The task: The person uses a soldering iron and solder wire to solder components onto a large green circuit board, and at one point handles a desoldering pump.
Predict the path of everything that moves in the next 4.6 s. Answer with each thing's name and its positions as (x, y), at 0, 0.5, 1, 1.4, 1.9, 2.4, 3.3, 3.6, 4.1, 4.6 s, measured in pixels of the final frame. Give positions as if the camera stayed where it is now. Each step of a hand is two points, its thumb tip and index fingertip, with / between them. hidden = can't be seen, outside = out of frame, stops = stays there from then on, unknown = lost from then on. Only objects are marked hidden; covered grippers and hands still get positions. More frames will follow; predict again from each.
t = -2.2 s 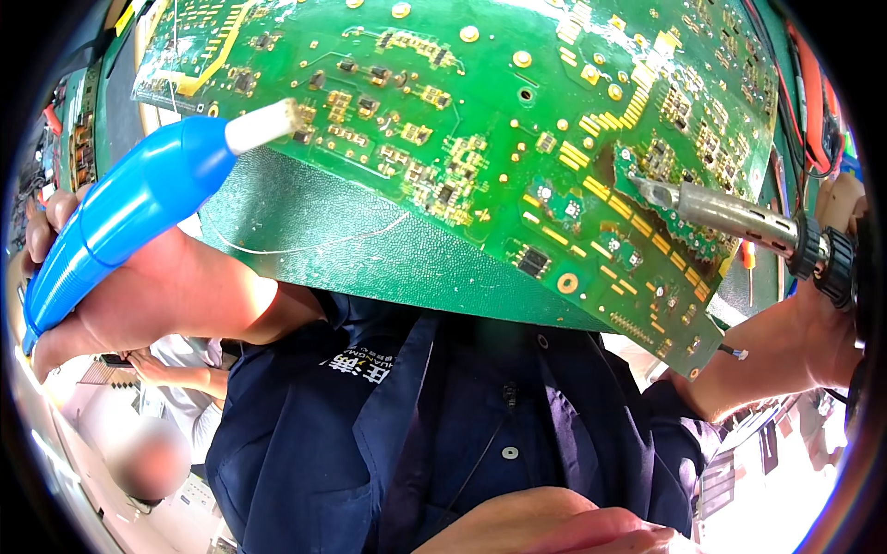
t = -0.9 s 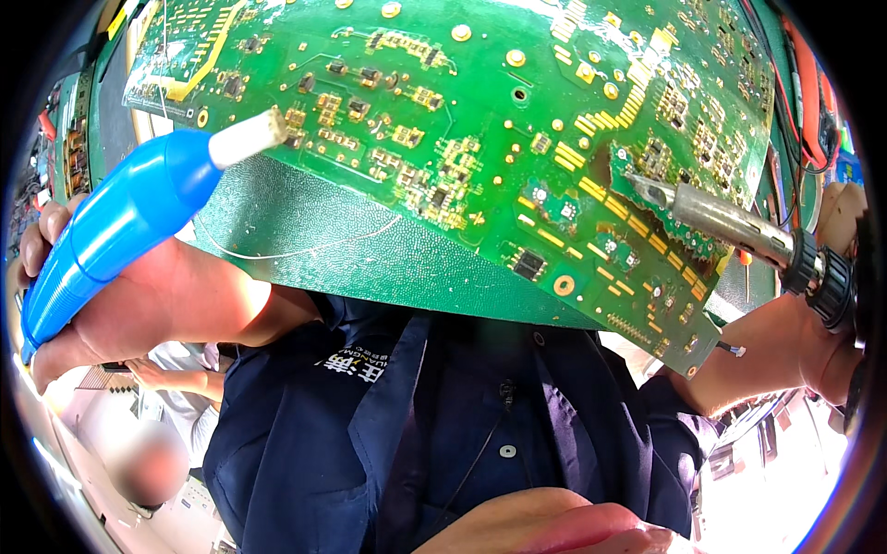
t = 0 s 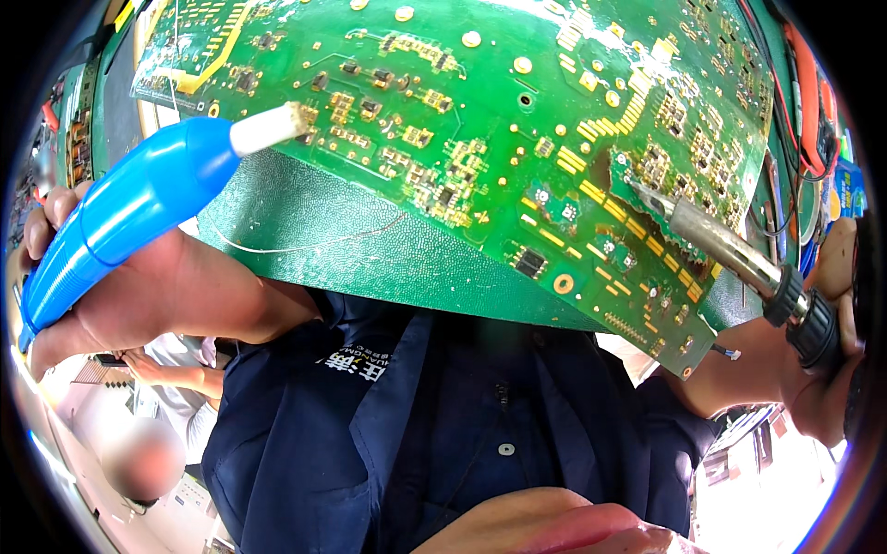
blue desoldering pump: (119, 213) (90, 164) (109, 171) (155, 103) stops
soldering iron: hidden (760, 365) (746, 342) (737, 340) (705, 403) (700, 409) (701, 406) (710, 402) (692, 399) (702, 399)
large green circuit board: (492, 119) (492, 119) (492, 119) (492, 119) (565, 33) (503, 67) (506, 84) (503, 88) (496, 86) (498, 83)

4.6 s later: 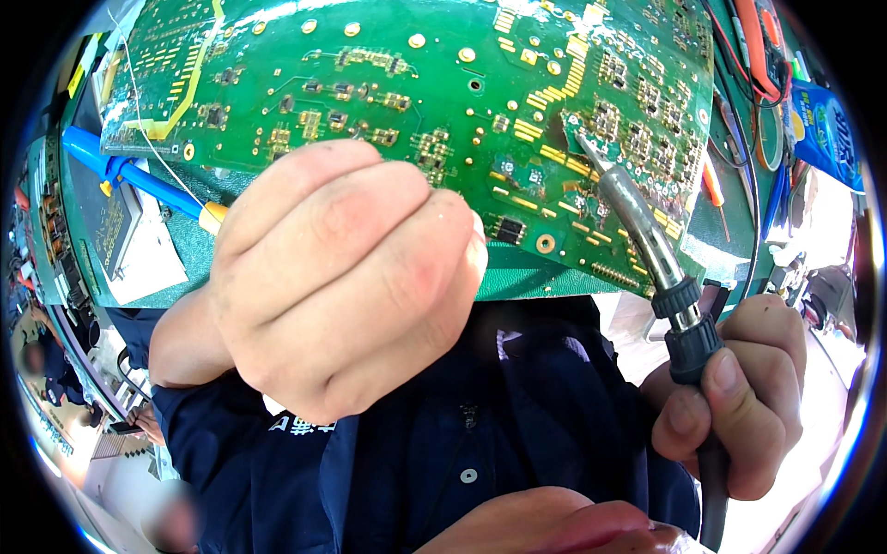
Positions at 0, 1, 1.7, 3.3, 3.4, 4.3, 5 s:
soldering iron: (692, 343) (790, 321) (786, 286) hidden hidden hidden hidden
large green circuit board: (437, 83) (431, 86) (459, 84) outside outside outside outside
left hand: (446, 229)/(467, 217) (436, 235)/(462, 222) (446, 239)/(469, 241) (486, 195)/(478, 201) (475, 199)/(459, 204) (491, 212)/(476, 209) (482, 216)/(468, 210)
right hand: (678, 384)/(724, 359) (806, 375)/(798, 342) (795, 364)/(825, 281) unknown

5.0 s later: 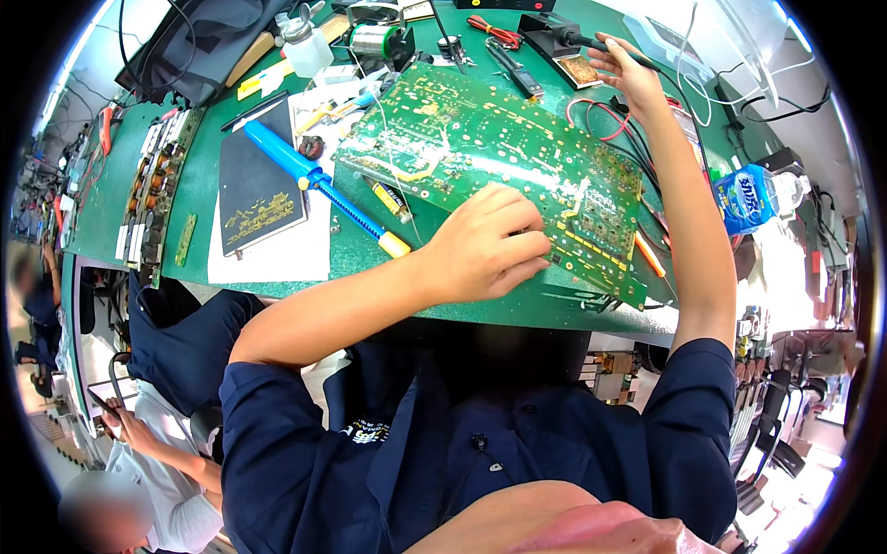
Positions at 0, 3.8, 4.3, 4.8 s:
large green circuit board: (499, 155) (546, 209) (552, 192) (561, 191)
right hand: (611, 41)/(598, 35) (766, 328)/(758, 301) (651, 254)/(632, 254) (655, 249)/(615, 245)

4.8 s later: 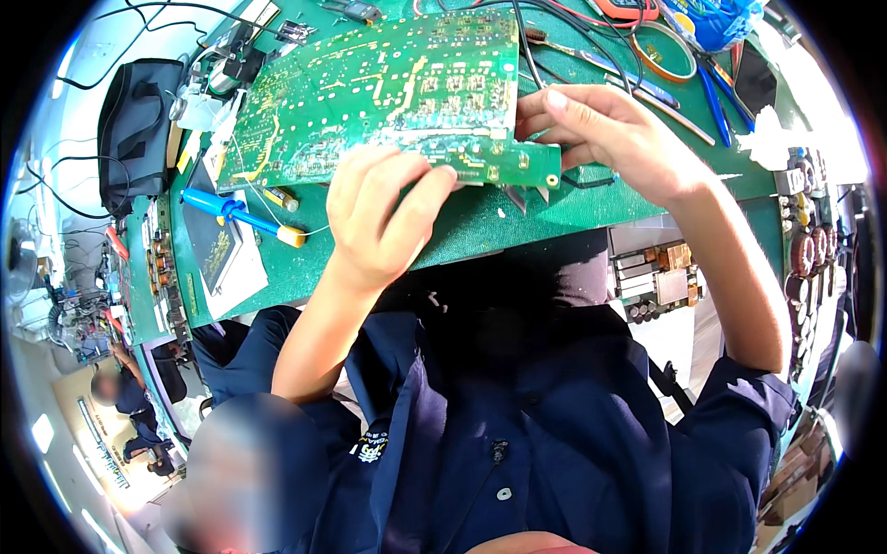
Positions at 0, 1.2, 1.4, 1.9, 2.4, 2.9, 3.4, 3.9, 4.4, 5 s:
large green circuit board: (388, 100) (388, 86) (412, 43) (360, 5) outside (368, 0) outside outside (362, 4) (363, 29)
left hand: (444, 180)/(445, 171) (355, 107)/(357, 94) (376, 56)/(357, 31) (399, 82)/(364, 64) (431, 64)/(417, 41) (437, 73)/(421, 49) (436, 64)/(429, 42) (440, 66)/(419, 37) (427, 80)/(408, 69) (445, 94)/(409, 83)
right hand: (547, 96)/(517, 119) (517, 89)/(497, 75) (527, 70)/(501, 44) (549, 51)/(539, 14) (558, 54)/outside (579, 66)/outside (627, 42)/(606, 0) (584, 61)/outside (521, 63)/(528, 24) (518, 71)/(540, 45)

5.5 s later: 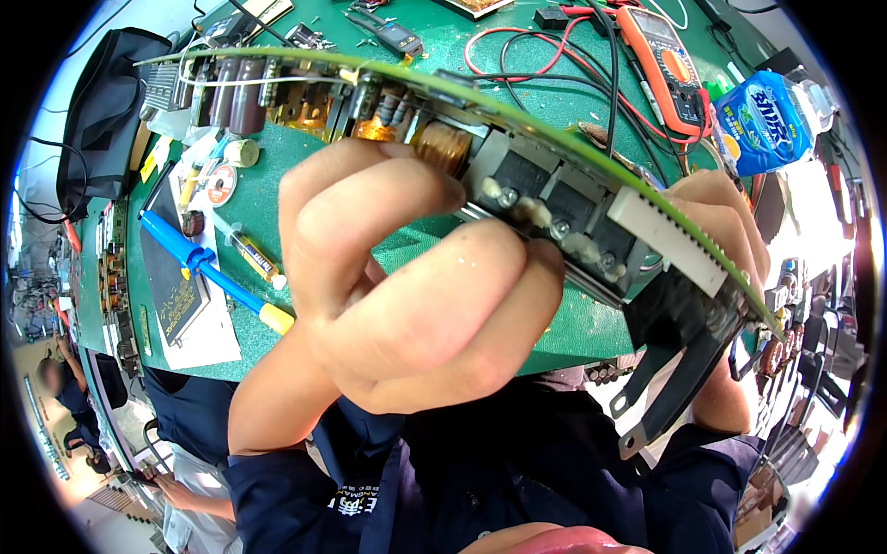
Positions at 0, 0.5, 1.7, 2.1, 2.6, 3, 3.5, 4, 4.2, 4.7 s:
large green circuit board: (464, 111) (459, 107) (463, 99) (474, 81) (462, 75) (457, 72) (442, 87) (444, 83) (436, 77) (445, 97)
left hand: (573, 238)/(531, 254) (545, 226)/(541, 247) (532, 244)/(540, 246) (514, 235)/(489, 199) (512, 211)/(461, 160) (507, 207)/(458, 172) (504, 207)/(457, 177) (496, 201)/(455, 172) (492, 197)/(446, 154) (496, 205)/(439, 171)
right hand: (648, 222)/(655, 198) (648, 227)/(655, 196) (643, 242)/(656, 197) (641, 235)/(659, 194) (643, 208)/(669, 192) (646, 209)/(672, 198) (623, 219)/(654, 195) (645, 201)/(661, 195) (646, 204)/(652, 179) (631, 216)/(646, 194)

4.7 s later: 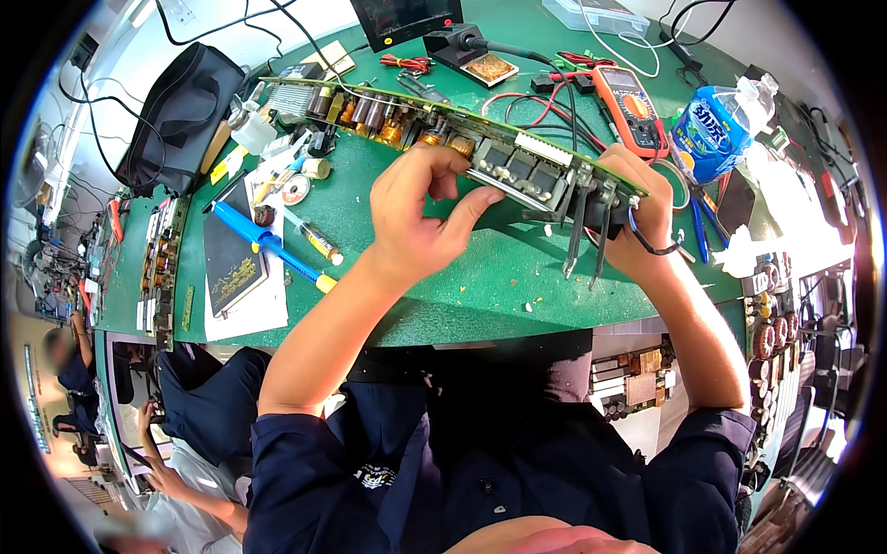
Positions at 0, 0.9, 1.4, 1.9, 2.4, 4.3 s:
large green circuit board: (464, 127) (467, 121) (441, 169) (424, 219) (424, 230) (424, 256)
left hand: (494, 191)/(461, 165) (481, 182)/(468, 160) (457, 214)/(485, 221) (442, 277)/(464, 263) (431, 298)/(449, 275) (449, 323)/(449, 293)
right hand: (584, 198)/(585, 175) (580, 195)/(589, 172) (565, 221)/(570, 201) (534, 274)/(547, 240) (528, 282)/(543, 249) (536, 307)/(544, 272)

